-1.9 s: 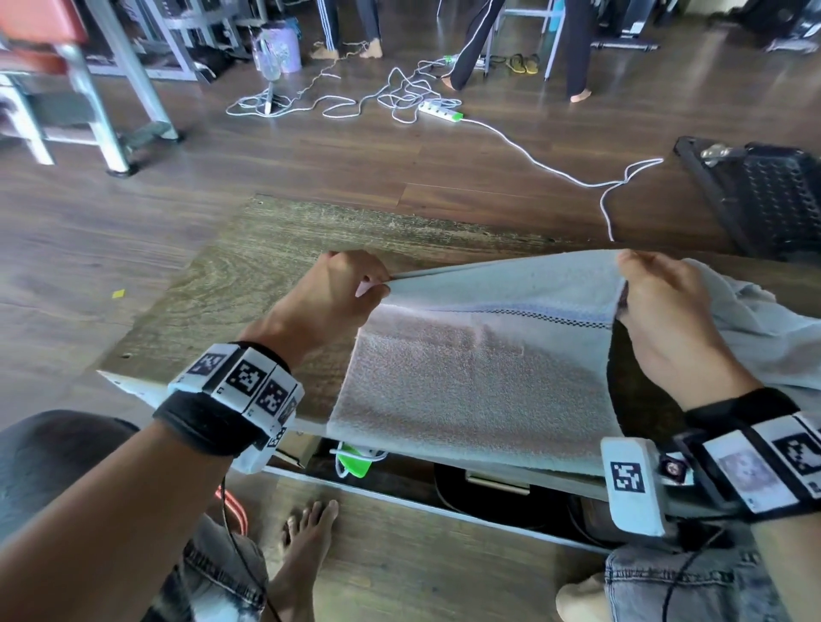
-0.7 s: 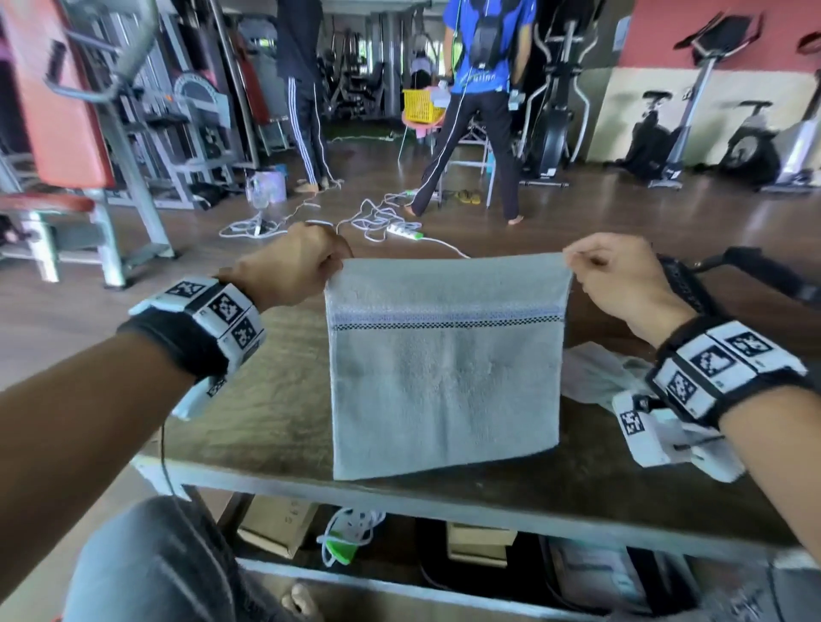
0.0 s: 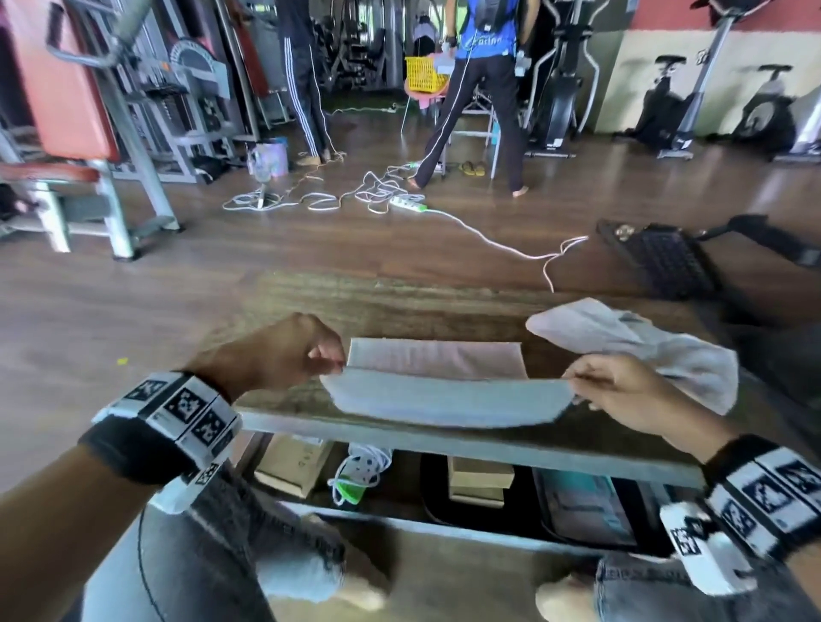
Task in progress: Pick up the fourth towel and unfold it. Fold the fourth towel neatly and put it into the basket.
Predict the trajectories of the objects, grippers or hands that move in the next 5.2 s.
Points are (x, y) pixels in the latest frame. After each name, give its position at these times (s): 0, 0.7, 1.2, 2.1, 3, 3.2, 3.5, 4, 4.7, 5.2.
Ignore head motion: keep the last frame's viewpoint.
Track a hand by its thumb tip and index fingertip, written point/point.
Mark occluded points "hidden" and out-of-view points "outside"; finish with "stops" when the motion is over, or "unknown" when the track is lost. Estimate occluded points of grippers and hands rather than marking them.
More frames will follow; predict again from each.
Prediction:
light grey towel with checkered stripe: (443, 382) (435, 400) (437, 408) (442, 378) (441, 380) (444, 391) (440, 391) stops
left hand: (335, 367)/(339, 373) (343, 361)/(351, 362) (353, 369)/(351, 367) (358, 396)/(344, 389) (372, 416)/(381, 404) (358, 402)/(375, 403) (434, 377)/(440, 364) (438, 383)/(434, 354) (406, 381)/(392, 352) (388, 380)/(371, 352)
right hand: (570, 384)/(563, 390) (522, 355)/(514, 360) (511, 364)/(514, 372) (544, 401)/(545, 400) (522, 406)/(517, 406) (516, 396)/(523, 410) (443, 384)/(447, 357) (445, 385)/(448, 357) (480, 383)/(497, 359) (487, 385)/(506, 362)

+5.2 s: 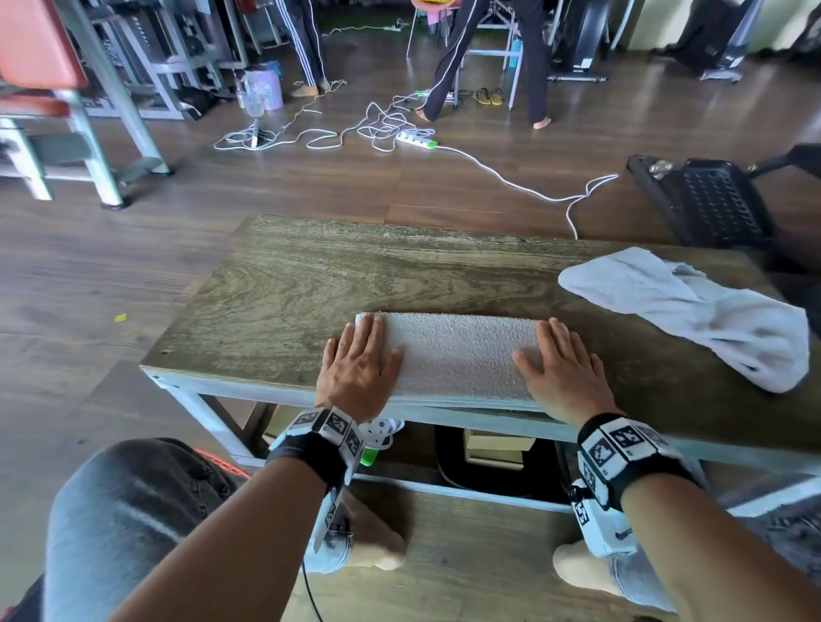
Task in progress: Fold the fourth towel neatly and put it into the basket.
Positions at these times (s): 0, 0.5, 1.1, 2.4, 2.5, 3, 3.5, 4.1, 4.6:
light grey towel with checkered stripe: (455, 358) (464, 346) (470, 353) (476, 366) (477, 371) (452, 356) (433, 349) stops
left hand: (401, 347)/(381, 314) (405, 352)/(371, 322) (423, 366)/(413, 352) (452, 339)/(436, 331) (452, 336)/(424, 307) (445, 330)/(437, 328) (473, 385)/(468, 348) (477, 376)/(482, 351) (484, 388)/(490, 355)
right hand: (516, 352)/(537, 324) (496, 386)/(500, 391) (486, 448)/(492, 358) (523, 350)/(517, 364) (528, 344)/(531, 344) (499, 374)/(498, 364) (503, 399)/(486, 379) (504, 410)/(488, 382) (499, 407)/(485, 387)

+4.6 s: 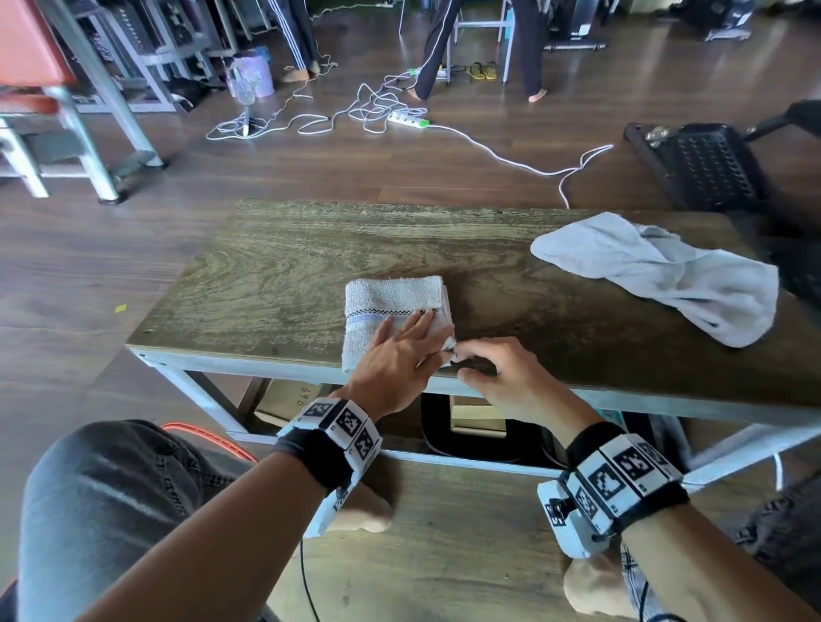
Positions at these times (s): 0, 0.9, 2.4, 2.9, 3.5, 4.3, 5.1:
light grey towel with checkered stripe: (396, 319) (394, 322) (400, 326) (404, 352) (317, 325) outside (142, 542)
left hand: (446, 352)/(454, 321) (392, 305)/(393, 278) (370, 306)/(350, 281) (386, 344)/(356, 335) (281, 301)/(273, 271) outside (102, 577)/(118, 565)
right hand: (460, 369)/(449, 352) (391, 303)/(396, 279) (432, 311)/(455, 288) (442, 328)/(465, 309) (345, 267)/(378, 263) outside (150, 503)/(145, 508)

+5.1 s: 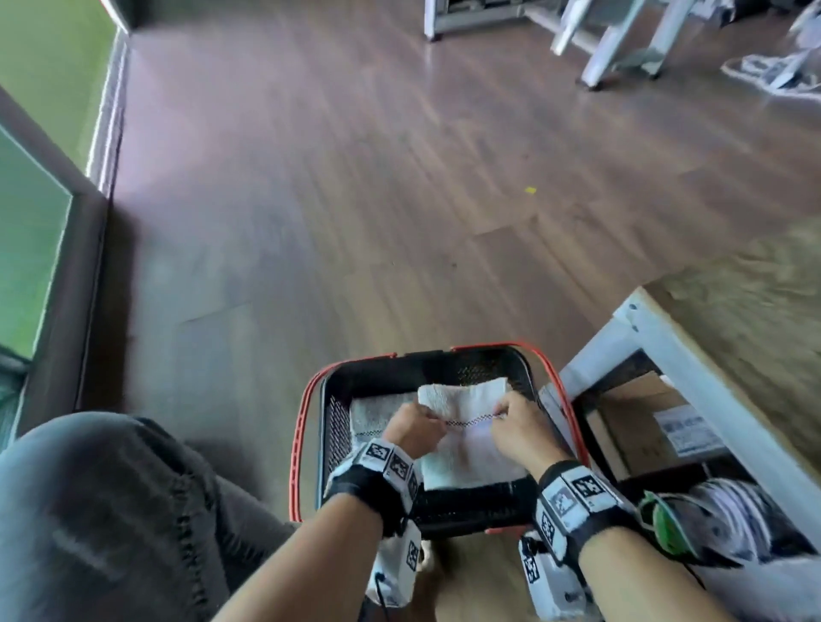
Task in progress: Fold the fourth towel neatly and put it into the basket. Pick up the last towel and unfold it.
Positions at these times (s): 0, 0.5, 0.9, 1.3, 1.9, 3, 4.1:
light grey towel with checkered stripe: (467, 433) (466, 427) (465, 425) (468, 426) (495, 477) hidden hidden
left hand: (434, 431)/(439, 426) (447, 429)/(451, 419) (446, 422)/(448, 414) (447, 428)/(452, 430) (455, 358)/(458, 372) outside outside
right hand: (503, 421)/(493, 416) (498, 423)/(493, 407) (493, 424)/(490, 411) (481, 446)/(482, 431) (508, 355)/(502, 369) outside unknown

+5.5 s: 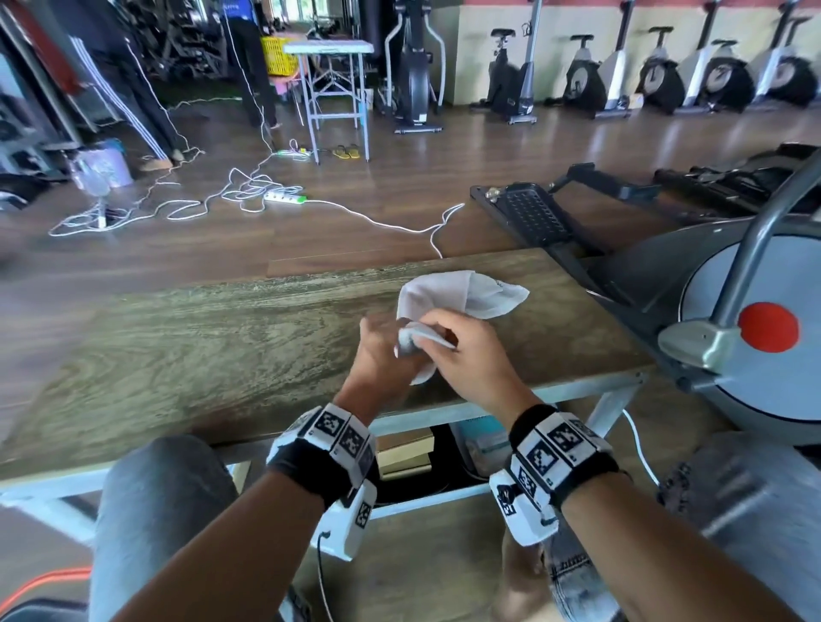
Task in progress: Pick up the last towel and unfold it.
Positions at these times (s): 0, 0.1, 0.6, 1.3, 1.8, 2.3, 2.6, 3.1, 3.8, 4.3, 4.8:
light grey towel with checkered stripe: (449, 305) (445, 313) (373, 344) (327, 325) (365, 365) (375, 350) (363, 372) (353, 365) (346, 373) (341, 373) (349, 363)
left hand: (427, 347)/(433, 342) (402, 326)/(413, 333) (323, 271)/(319, 305) (224, 221)/(216, 228) (309, 295)/(332, 284) (308, 266)/(287, 227) (399, 330)/(375, 315) (357, 292)/(346, 303) (290, 275)/(285, 278) (299, 315)/(292, 321) (282, 334)/(271, 341)
right hand: (416, 333)/(414, 336) (403, 341)/(407, 317) (381, 317)/(410, 332) (374, 315)/(389, 336) (363, 327)/(357, 305) (417, 281)/(433, 310) (381, 288)/(374, 282) (378, 324)/(386, 329) (360, 366)/(371, 373) (323, 320)/(322, 320) (422, 312)/(416, 312)

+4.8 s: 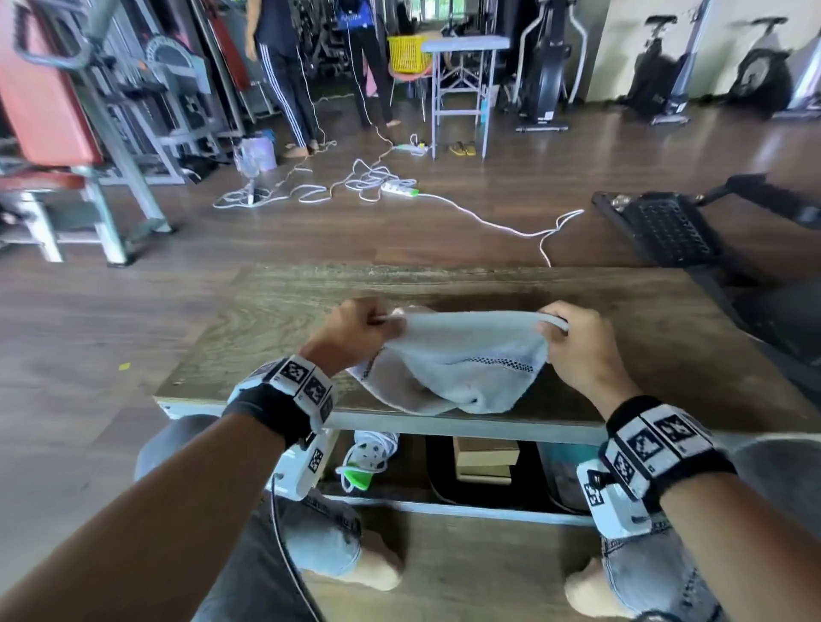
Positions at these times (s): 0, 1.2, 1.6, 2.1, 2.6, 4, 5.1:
light grey towel with checkered stripe: (455, 359) (443, 223) (435, 225) (433, 284) (444, 310) (456, 340) (457, 342)
left hand: (401, 320)/(390, 325) (372, 195)/(379, 193) (369, 199)/(370, 198) (356, 311)/(362, 310) (347, 322)/(340, 328) (389, 258)/(382, 266) (468, 321)/(464, 307)
right hand: (541, 321)/(534, 321) (518, 198)/(519, 206) (512, 204)/(508, 198) (510, 299)/(507, 303) (544, 311)/(546, 324) (517, 267)/(526, 275) (477, 323)/(467, 308)

